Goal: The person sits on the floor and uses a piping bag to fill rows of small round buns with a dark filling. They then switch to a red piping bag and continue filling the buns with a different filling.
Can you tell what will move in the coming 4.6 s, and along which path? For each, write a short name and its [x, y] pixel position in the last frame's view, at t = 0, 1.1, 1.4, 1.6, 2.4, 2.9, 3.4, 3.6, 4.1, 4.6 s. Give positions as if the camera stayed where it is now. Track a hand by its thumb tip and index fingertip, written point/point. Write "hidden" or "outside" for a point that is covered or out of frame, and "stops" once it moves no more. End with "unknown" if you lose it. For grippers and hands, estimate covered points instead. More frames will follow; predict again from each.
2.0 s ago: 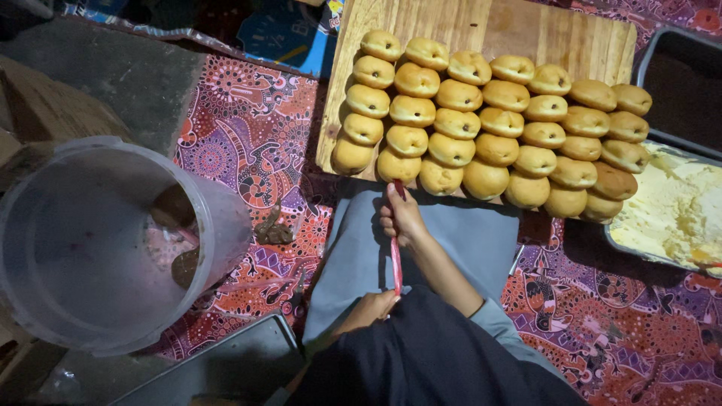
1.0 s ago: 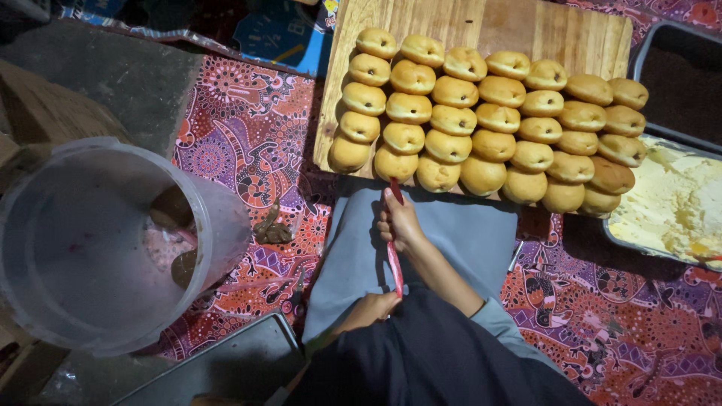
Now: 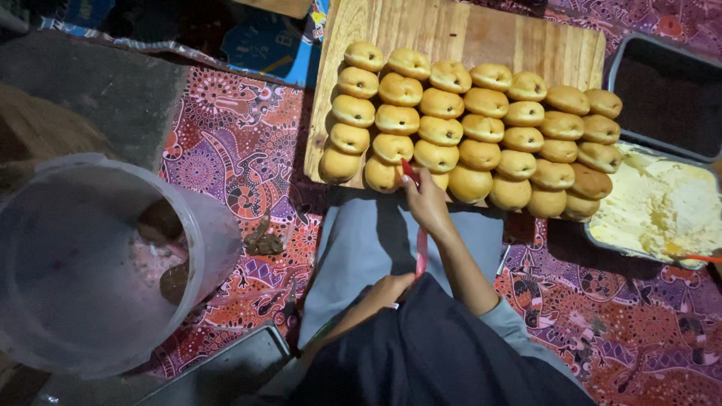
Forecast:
red piping bag: [422, 222] [426, 211] [427, 212] [428, 212] [426, 213] [433, 189] [437, 175] [437, 175] [435, 171] [433, 169]
left hand: [417, 291]/[416, 282] [424, 262]/[422, 260] [426, 263]/[424, 261] [426, 265]/[425, 262] [425, 264]/[424, 256] [432, 226]/[442, 223] [438, 216]/[449, 215] [438, 212]/[448, 213] [438, 209]/[443, 212] [437, 207]/[442, 209]
right hand: [404, 175]/[410, 172] [397, 163]/[412, 171] [400, 163]/[412, 173] [401, 164]/[412, 175] [402, 165]/[410, 178] [407, 147]/[416, 151] [400, 133]/[415, 145] [396, 132]/[414, 143] [402, 123]/[411, 136] [408, 118]/[418, 136]

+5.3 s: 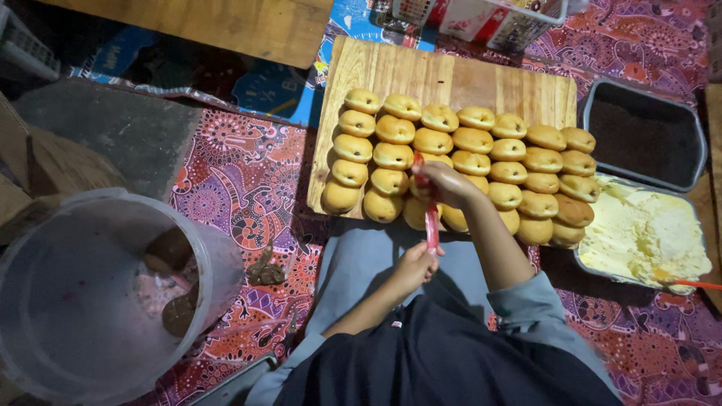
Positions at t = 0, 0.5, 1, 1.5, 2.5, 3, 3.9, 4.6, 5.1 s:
red piping bag: [430, 206] [438, 218] [432, 223] [444, 217] [434, 210] [427, 199] [423, 193] stops
left hand: [434, 249]/[441, 256] [425, 248]/[430, 262] [428, 249]/[428, 261] [435, 261]/[432, 268] [433, 268]/[429, 273] [430, 250]/[426, 255] [432, 245]/[428, 251] [436, 246]/[434, 249] [438, 248]/[436, 251]
right hand: [412, 168]/[420, 174] [443, 235]/[422, 228] [433, 229]/[425, 240] [445, 200]/[447, 210] [431, 168]/[429, 179] [415, 157]/[415, 166] stops

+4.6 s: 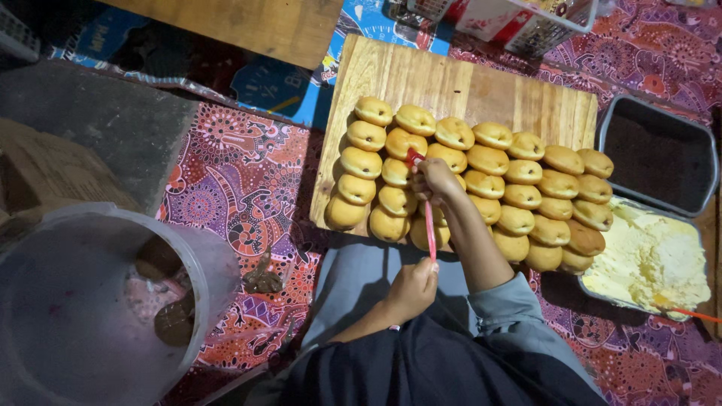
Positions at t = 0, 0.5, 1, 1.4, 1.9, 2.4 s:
red piping bag: [428, 206] [429, 207] [429, 208] [431, 209] [453, 196] [454, 179]
left hand: [437, 268]/[435, 271] [439, 271]/[437, 272] [442, 274]/[438, 276] [443, 274]/[441, 277] [452, 261]/[452, 265] [460, 242]/[457, 248]
right hand: [416, 163]/[418, 171] [415, 166]/[418, 172] [416, 164]/[418, 171] [417, 161]/[419, 171] [440, 145]/[444, 156] [437, 133]/[439, 142]

